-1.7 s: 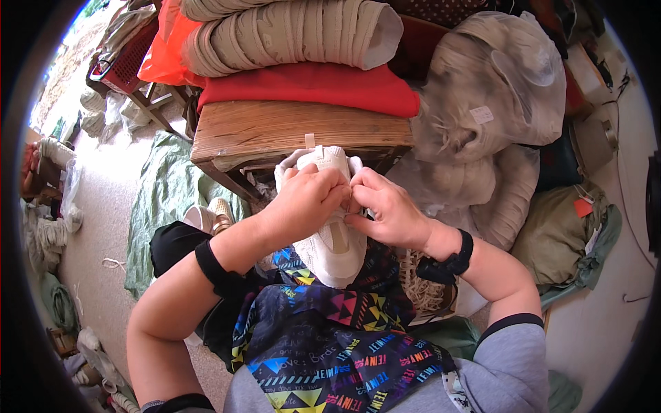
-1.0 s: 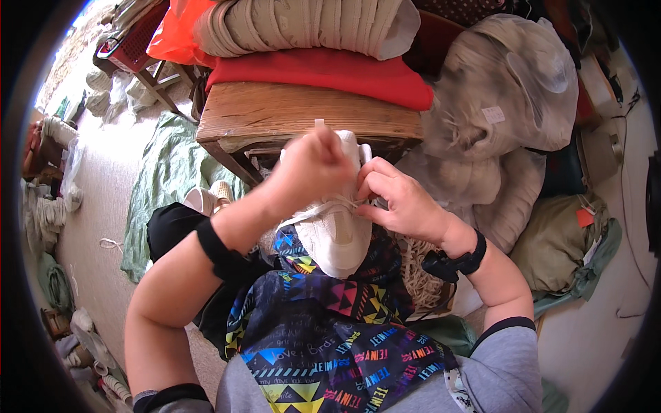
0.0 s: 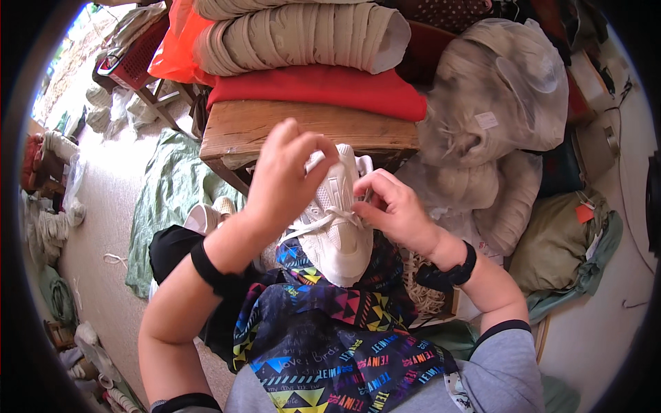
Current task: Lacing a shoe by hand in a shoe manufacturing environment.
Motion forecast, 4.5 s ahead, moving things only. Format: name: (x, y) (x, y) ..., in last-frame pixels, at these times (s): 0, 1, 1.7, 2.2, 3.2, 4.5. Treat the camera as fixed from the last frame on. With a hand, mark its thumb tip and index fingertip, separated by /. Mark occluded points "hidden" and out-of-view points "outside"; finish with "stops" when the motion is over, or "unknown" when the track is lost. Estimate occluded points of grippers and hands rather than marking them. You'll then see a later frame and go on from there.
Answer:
white shoelace: (330, 217) (342, 197) (325, 171) (252, 174) (326, 211) (334, 213)
left hand: (326, 161)/(322, 157) (334, 208)/(327, 204) (305, 186)/(327, 178) (218, 180)/(253, 206) (272, 204)/(285, 233) (104, 212)/(106, 206)
right hand: (356, 213)/(359, 201) (343, 203)/(337, 196) outside (416, 91)/(413, 65) (366, 241)/(372, 220) (562, 182)/(561, 176)

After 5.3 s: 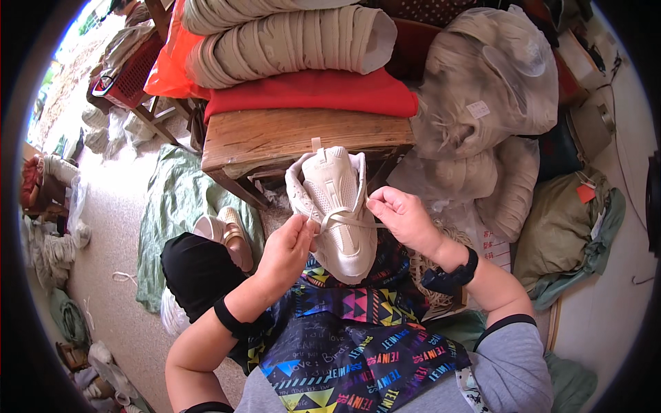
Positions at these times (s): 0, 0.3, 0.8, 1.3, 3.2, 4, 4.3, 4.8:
white shoelace: (339, 217) (337, 217) (336, 217) (333, 219) (353, 163) (315, 199) (330, 207) (329, 212)
left hand: (310, 223)/(315, 233) (315, 224)/(319, 243) (312, 217)/(316, 233) (307, 225)/(310, 206) (349, 198)/(364, 184) (231, 124)/(267, 173) (292, 187)/(295, 202) (327, 252)/(320, 240)
right hand: (370, 205)/(368, 208) (372, 204)/(371, 204) (367, 207)/(372, 208) (365, 200)/(360, 178) unknown

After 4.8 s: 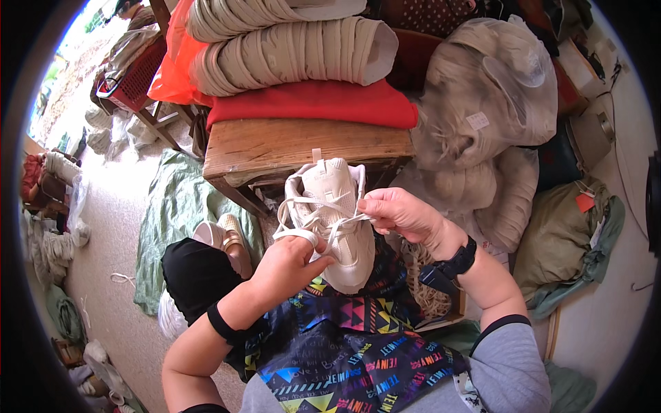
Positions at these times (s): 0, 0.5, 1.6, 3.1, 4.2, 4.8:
white shoelace: (328, 222) (328, 221) (334, 206) (334, 225) stops
left hand: (325, 261)/(319, 249) (286, 214)/(290, 221) (117, 192)/(117, 182) (297, 221)/(304, 228) (304, 219)/(310, 218) (304, 223)/(311, 229)
right hand: (362, 204)/(369, 216) (374, 191)/(380, 192) (430, 131)/(422, 122) (364, 211)/(368, 219) (366, 208)/(366, 200) (351, 191)/(354, 191)

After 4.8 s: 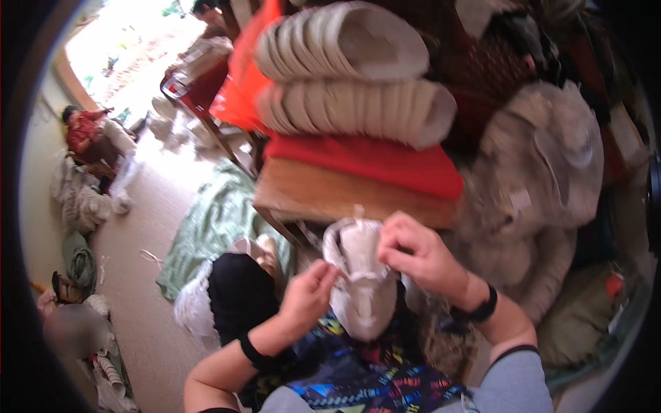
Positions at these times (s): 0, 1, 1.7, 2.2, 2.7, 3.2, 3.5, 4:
white shoelace: (362, 279) (367, 280) (357, 277) (354, 271) (345, 223) (352, 265) (352, 264) (351, 234)
left hand: (336, 270)/(341, 276) (349, 278)/(338, 282) (349, 266)/(342, 264) (362, 208)/(367, 207) (308, 154)/(330, 203) (330, 213)/(345, 237) (326, 192)/(347, 222) (295, 182)/(331, 217)
right hand: (383, 255)/(386, 255) (380, 261)/(377, 253) (375, 264)/(376, 257) (367, 241)/(363, 240) (477, 138)/(475, 122) (378, 285)/(389, 273) (380, 278)/(391, 271) (345, 273)/(342, 251)

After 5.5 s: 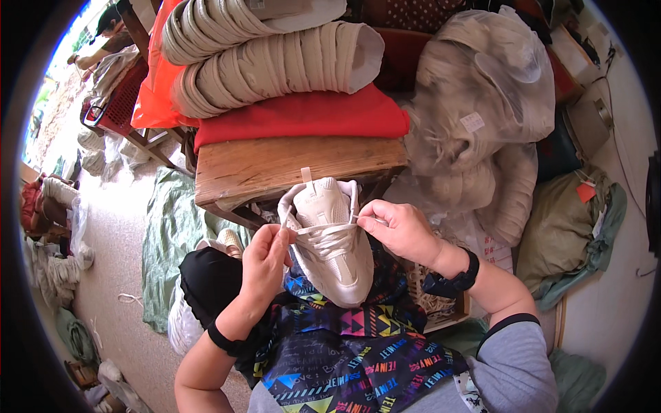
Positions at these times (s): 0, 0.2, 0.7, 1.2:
left hand: (283, 230)/(292, 235) (302, 243)/(307, 252) (302, 242)/(308, 255) (301, 246)/(305, 262)

